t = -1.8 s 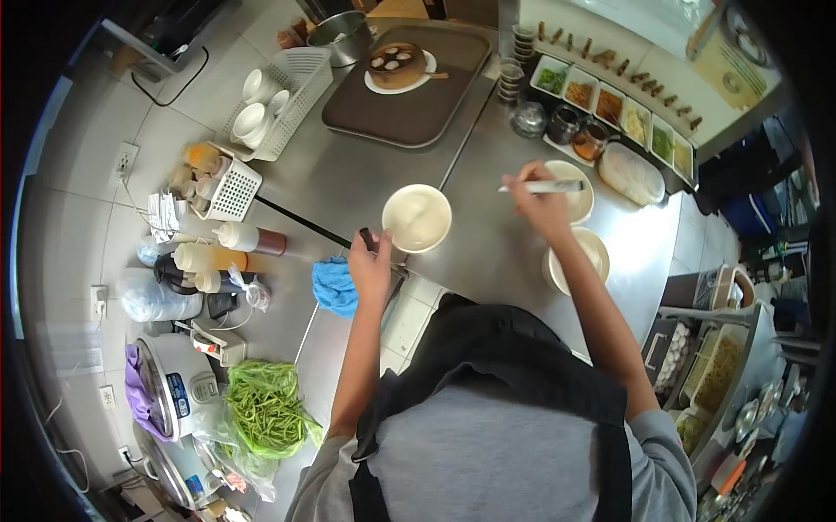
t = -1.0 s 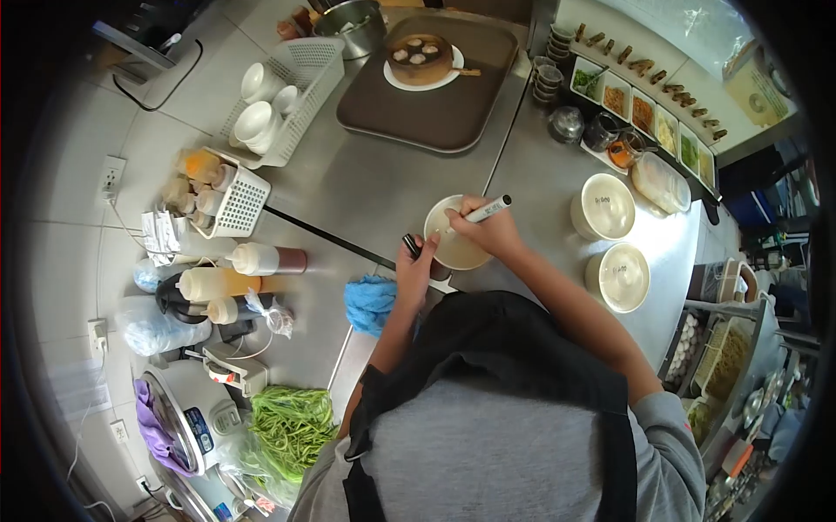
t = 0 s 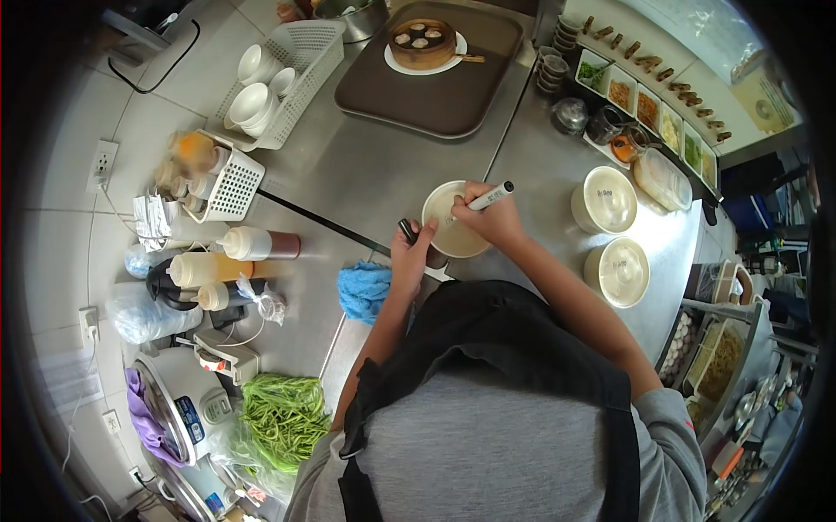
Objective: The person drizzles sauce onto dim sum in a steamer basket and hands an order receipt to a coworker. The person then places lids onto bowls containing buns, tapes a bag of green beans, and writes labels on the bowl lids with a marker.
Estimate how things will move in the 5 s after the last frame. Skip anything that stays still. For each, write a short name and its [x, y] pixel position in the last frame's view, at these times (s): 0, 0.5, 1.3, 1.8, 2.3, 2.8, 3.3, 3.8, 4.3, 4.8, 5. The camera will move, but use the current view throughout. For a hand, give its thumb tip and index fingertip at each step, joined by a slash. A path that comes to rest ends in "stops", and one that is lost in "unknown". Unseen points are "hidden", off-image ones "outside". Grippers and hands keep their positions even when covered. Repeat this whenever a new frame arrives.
white marker pen: [490, 197] [491, 198] [504, 192] [486, 245] [506, 284] [536, 240] [576, 223] [564, 245] [574, 379] [199, 415] [177, 396]
black marker cap: [408, 231] [408, 230] [406, 234] [418, 243] [467, 295] [538, 214] [586, 196] [574, 229] [576, 357] [243, 395] [183, 388]
small clear plastic bag with sauce cup: [266, 303] [266, 303] [266, 303] [266, 303] [266, 303] [263, 300] [343, 274] [467, 326] [541, 257] [521, 266] [521, 266]
left hand: [432, 222]/[419, 232] [432, 221]/[418, 233] [432, 221]/[417, 234] [438, 239]/[418, 252] [475, 289]/[472, 283] [272, 304]/[251, 311] [373, 296]/[333, 286] [500, 355]/[481, 338] [534, 351]/[538, 318] [209, 407]/[205, 406] [176, 385]/[174, 386]
right hand: [455, 202]/[476, 211] [460, 199]/[477, 206] [468, 188]/[481, 200] [469, 220]/[453, 234] [474, 273]/[473, 282] [545, 240]/[538, 223] [535, 297]/[536, 263] [538, 292]/[538, 282] [562, 391]/[566, 386] [394, 454]/[370, 446] [374, 463]/[354, 455]

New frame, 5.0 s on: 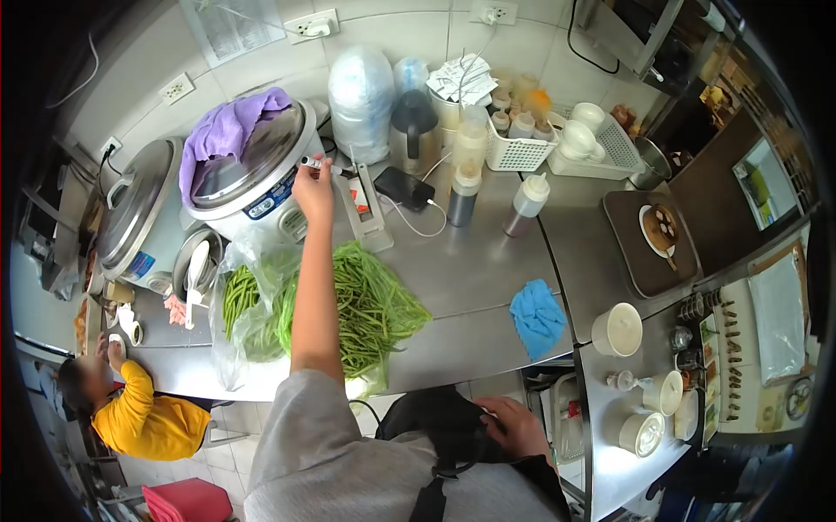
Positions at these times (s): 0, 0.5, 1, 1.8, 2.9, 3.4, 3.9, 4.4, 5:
small clear plastic bag with sauce cup: [626, 380] [626, 380] [649, 390] [639, 467] [621, 434] [621, 433] [620, 433] [623, 432] [615, 422]
left hand: [332, 162]/[323, 159] [459, 198]/[448, 181] [636, 394]/[647, 392] [638, 484]/[643, 478] [624, 436]/[628, 431] [617, 436]/[615, 435] [635, 440]/[628, 440] [636, 430]/[628, 429] [630, 430]/[619, 428]
right hand: [485, 421]/[480, 401] [516, 419]/[519, 400] [556, 474]/[561, 461] [633, 479]/[640, 475] [628, 443]/[632, 448] [616, 445]/[623, 448] [629, 439]/[629, 444] [639, 440]/[643, 442] [628, 436]/[628, 441]

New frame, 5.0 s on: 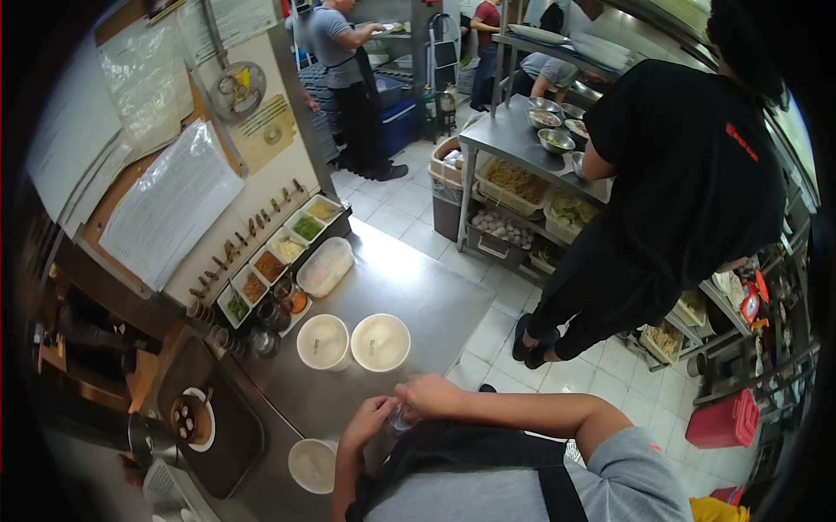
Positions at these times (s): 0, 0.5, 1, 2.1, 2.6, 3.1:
small clear plastic bag with sauce cup: [400, 418] [402, 423] [399, 418] [398, 414] [401, 411] [416, 382]
left hand: [396, 400]/[401, 406] [401, 405]/[401, 403] [394, 407]/[400, 404] [391, 402]/[389, 404] [393, 403]/[399, 405] [395, 395]/[393, 385]
right hand: [406, 407]/[409, 397] [404, 410]/[410, 400] [404, 404]/[410, 400] [397, 404]/[401, 404] [408, 384]/[409, 392] [403, 399]/[403, 388]

